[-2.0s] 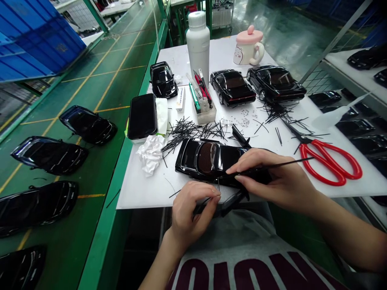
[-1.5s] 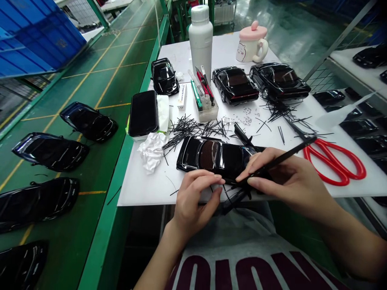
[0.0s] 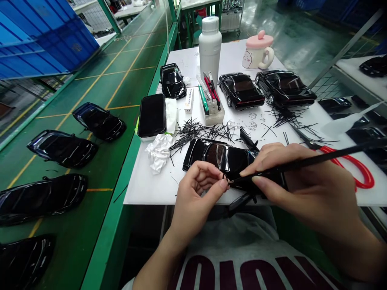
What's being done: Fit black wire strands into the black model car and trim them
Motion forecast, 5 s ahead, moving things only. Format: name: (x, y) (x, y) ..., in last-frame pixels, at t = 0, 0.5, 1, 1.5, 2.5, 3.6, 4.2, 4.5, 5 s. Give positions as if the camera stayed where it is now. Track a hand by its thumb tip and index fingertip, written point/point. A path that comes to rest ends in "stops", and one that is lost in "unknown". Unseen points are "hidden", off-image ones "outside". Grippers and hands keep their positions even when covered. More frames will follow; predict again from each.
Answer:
black tweezers: (305, 163) (299, 184) (297, 187) (297, 182) (279, 153) (271, 155) stops
long black wire strand: (226, 179) (219, 168) (218, 168) (219, 168) (251, 199) (251, 200) (251, 199) (248, 200) (247, 200)
left hand: (228, 180)/(218, 179) (223, 172)/(210, 172) (223, 171)/(209, 171) (222, 171)/(211, 173) (252, 196)/(236, 195) (255, 196)/(235, 193) (257, 199)/(236, 194) (257, 199)/(229, 195) (257, 198)/(228, 194)
right hand: (252, 177)/(256, 175) (253, 184)/(270, 185) (251, 184)/(268, 187) (253, 181)/(271, 181) (275, 162)/(275, 155) (265, 161)/(267, 156) (266, 162)/(267, 156) (270, 162)/(272, 158) (266, 166)/(270, 159)

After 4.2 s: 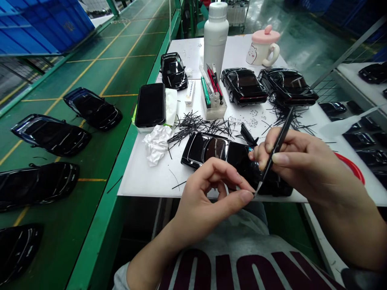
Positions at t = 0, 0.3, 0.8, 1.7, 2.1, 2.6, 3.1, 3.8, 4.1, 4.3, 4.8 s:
black tweezers: (275, 151) (279, 150) (276, 152) (284, 158) (284, 158) (285, 159) (282, 157) (309, 160) (309, 158) (311, 160) (323, 161)
long black wire strand: (252, 193) (249, 193) (248, 193) (245, 191) (246, 192) (244, 190) (246, 193) (241, 189) (242, 188) (234, 188) (239, 184)
left hand: (258, 192)/(236, 187) (258, 193)/(229, 188) (259, 192)/(228, 187) (247, 192)/(226, 184) (246, 190)/(226, 187) (245, 189)/(225, 184) (253, 198)/(228, 188) (246, 188)/(222, 188) (250, 189)/(225, 189) (250, 193)/(232, 185) (234, 181)/(230, 180)
right hand: (269, 156)/(270, 151) (274, 156)/(275, 152) (270, 160)/(273, 153) (272, 166)/(278, 158) (274, 165)/(279, 158) (275, 167)/(283, 160) (272, 165)/(278, 158) (283, 175)/(296, 162) (278, 174)/(294, 162) (279, 175)/(295, 165) (306, 170)/(318, 160)

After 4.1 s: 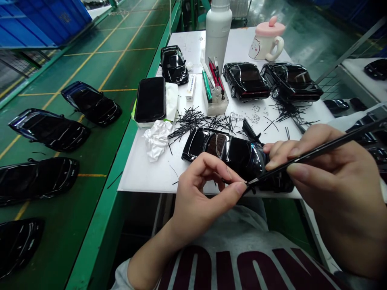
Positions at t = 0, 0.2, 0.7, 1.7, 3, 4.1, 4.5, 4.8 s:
black tweezers: (314, 152) (317, 154) (329, 155) (339, 152) (285, 139) stops
long black wire strand: (244, 183) (236, 183) (240, 179) (241, 176) (249, 180) stops
left hand: (252, 184)/(227, 183) (253, 188)/(234, 180) (235, 176)/(231, 175) (229, 172)/(233, 173) (227, 173)/(229, 169) (226, 168)/(218, 150) stops
right hand: (282, 169)/(299, 156) (283, 169)/(301, 160) (311, 164)/(324, 154) (337, 152)/(344, 143) (245, 177)/(233, 176) (251, 181)/(244, 183) (247, 176)/(248, 179) (252, 175)/(252, 179)

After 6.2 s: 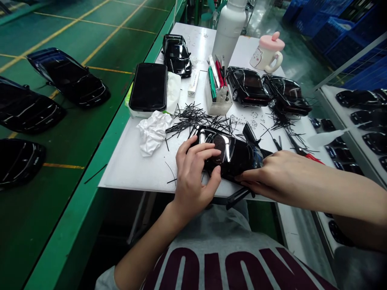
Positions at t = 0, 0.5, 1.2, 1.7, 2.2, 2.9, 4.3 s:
long black wire strand: (248, 182) (248, 182) (247, 182) (246, 185) (259, 188) (255, 200) (243, 185)
left hand: (216, 165)/(220, 156) (217, 167)/(223, 160) (216, 167)/(224, 161) (216, 167)/(222, 160) (215, 164)/(220, 158) (214, 164)/(219, 160) (215, 170)/(220, 166)

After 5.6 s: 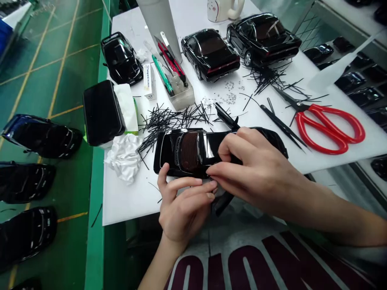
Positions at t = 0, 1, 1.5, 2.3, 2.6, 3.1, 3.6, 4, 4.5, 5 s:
short black wire strand: hidden hidden hidden hidden hidden hidden hidden hidden (208, 201) (236, 189)
left hand: (209, 186)/(211, 201) (192, 189)/(193, 201) (202, 179)/(214, 180) (189, 182)/(196, 208) (197, 176)/(202, 192) (200, 177)/(202, 196) (218, 182)/(209, 193) (206, 179)/(203, 202) (209, 183)/(187, 219) (225, 193)/(231, 211)
right hand: (215, 169)/(218, 178) (205, 170)/(217, 179) (237, 192)/(244, 208) (308, 226)/(334, 219) (317, 212)/(335, 209) (329, 205)/(360, 220) (318, 212)/(332, 211) outside/(377, 225) (374, 230)/(370, 217) (281, 192)/(295, 198)

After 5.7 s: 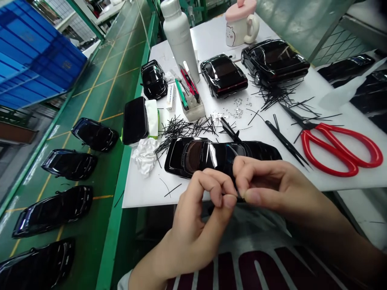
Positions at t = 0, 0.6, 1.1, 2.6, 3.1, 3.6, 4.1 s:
short black wire strand: (239, 199) (240, 201) (240, 203) (209, 179) (206, 176) (205, 183) (211, 190)
left hand: (231, 200)/(217, 214) (234, 201)/(217, 212) (234, 203)/(215, 217) (204, 182)/(203, 192) (207, 179)/(206, 186) (210, 182)/(203, 187) (208, 186)/(205, 198)
right hand: (238, 195)/(243, 203) (236, 200)/(244, 207) (235, 199)/(244, 206) (250, 200)/(260, 212) (251, 199)/(262, 210) (245, 219)/(254, 225) (239, 229)/(242, 239)

